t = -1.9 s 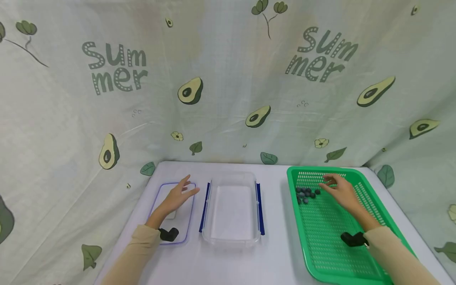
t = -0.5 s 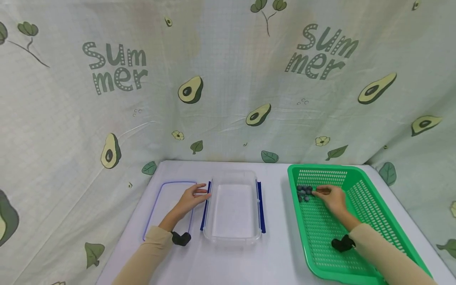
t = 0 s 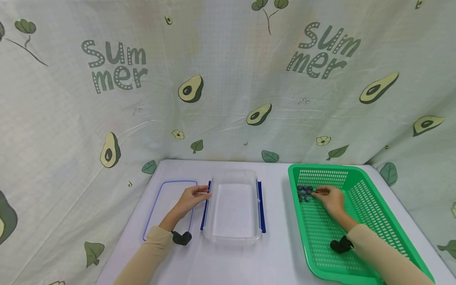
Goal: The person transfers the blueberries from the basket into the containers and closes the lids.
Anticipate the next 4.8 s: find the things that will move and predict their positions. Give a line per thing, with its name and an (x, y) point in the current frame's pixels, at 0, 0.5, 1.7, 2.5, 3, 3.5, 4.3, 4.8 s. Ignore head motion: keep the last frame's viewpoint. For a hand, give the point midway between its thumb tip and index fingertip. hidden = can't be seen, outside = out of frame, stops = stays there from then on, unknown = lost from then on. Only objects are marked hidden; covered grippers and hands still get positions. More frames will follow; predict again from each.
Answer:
blueberry: (313, 193) (313, 193) (319, 182) (310, 172) (302, 168) (284, 165) (260, 164) (248, 169)
right hand: (319, 193) (319, 193) (325, 181) (316, 172) (308, 169) (291, 165) (266, 165) (254, 170)

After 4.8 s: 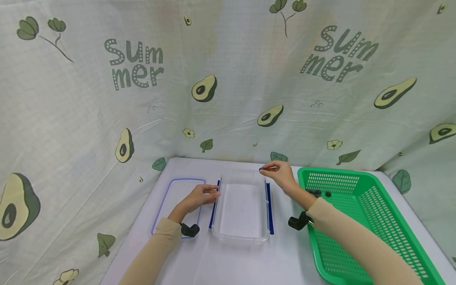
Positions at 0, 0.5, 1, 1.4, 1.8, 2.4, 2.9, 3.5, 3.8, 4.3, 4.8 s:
blueberry: (261, 169) (254, 175) (247, 193) stops
right hand: (264, 171) (256, 178) (253, 181) (259, 176) (265, 172) (282, 167) (298, 167) (314, 176) (319, 182) (324, 190) (322, 199)

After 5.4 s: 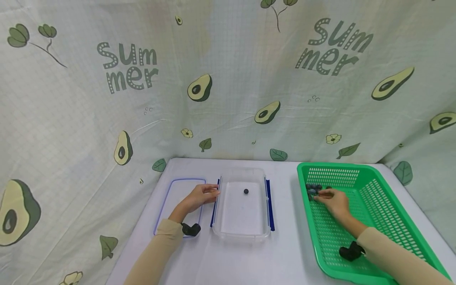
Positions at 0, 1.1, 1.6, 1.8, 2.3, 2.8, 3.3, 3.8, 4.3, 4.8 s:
blueberry: (316, 197) (317, 190) (320, 178) (318, 173) (306, 165) (284, 161) (268, 162) (255, 168) (245, 180) (216, 210)
right hand: (321, 198) (324, 188) (325, 177) (325, 173) (313, 164) (292, 160) (277, 161) (266, 167) (257, 178) (257, 179)

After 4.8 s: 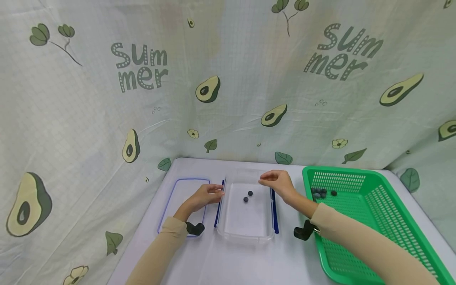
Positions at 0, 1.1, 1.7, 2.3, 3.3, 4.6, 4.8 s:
right hand: (262, 181) (291, 165) (313, 169) (322, 180) (321, 198) (319, 203) (318, 202)

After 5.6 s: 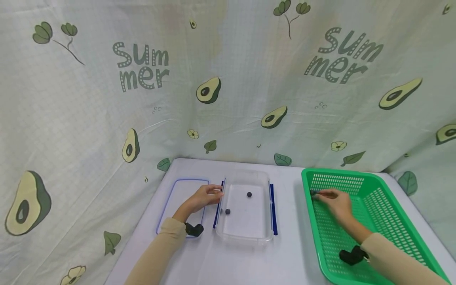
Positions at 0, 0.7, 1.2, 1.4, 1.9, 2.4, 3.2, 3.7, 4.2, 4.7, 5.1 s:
blueberry: (314, 196) (326, 184) (326, 174) (324, 171) (309, 166) (292, 167) (267, 175) (259, 181) (256, 185) (225, 231) (225, 231)
right hand: (323, 195) (332, 183) (331, 173) (328, 171) (315, 166) (297, 167) (270, 176) (262, 182) (260, 186) (262, 184) (271, 177)

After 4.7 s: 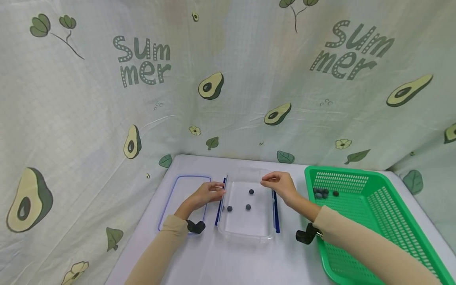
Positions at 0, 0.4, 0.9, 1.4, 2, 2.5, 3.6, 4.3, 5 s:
blueberry: (336, 193) (336, 193) (336, 193) (336, 193) (336, 193) (336, 193) (334, 192) (336, 192) (340, 181)
right hand: (264, 183) (274, 175) (299, 167) (316, 169) (327, 177) (338, 181) (342, 192) (342, 192) (346, 181)

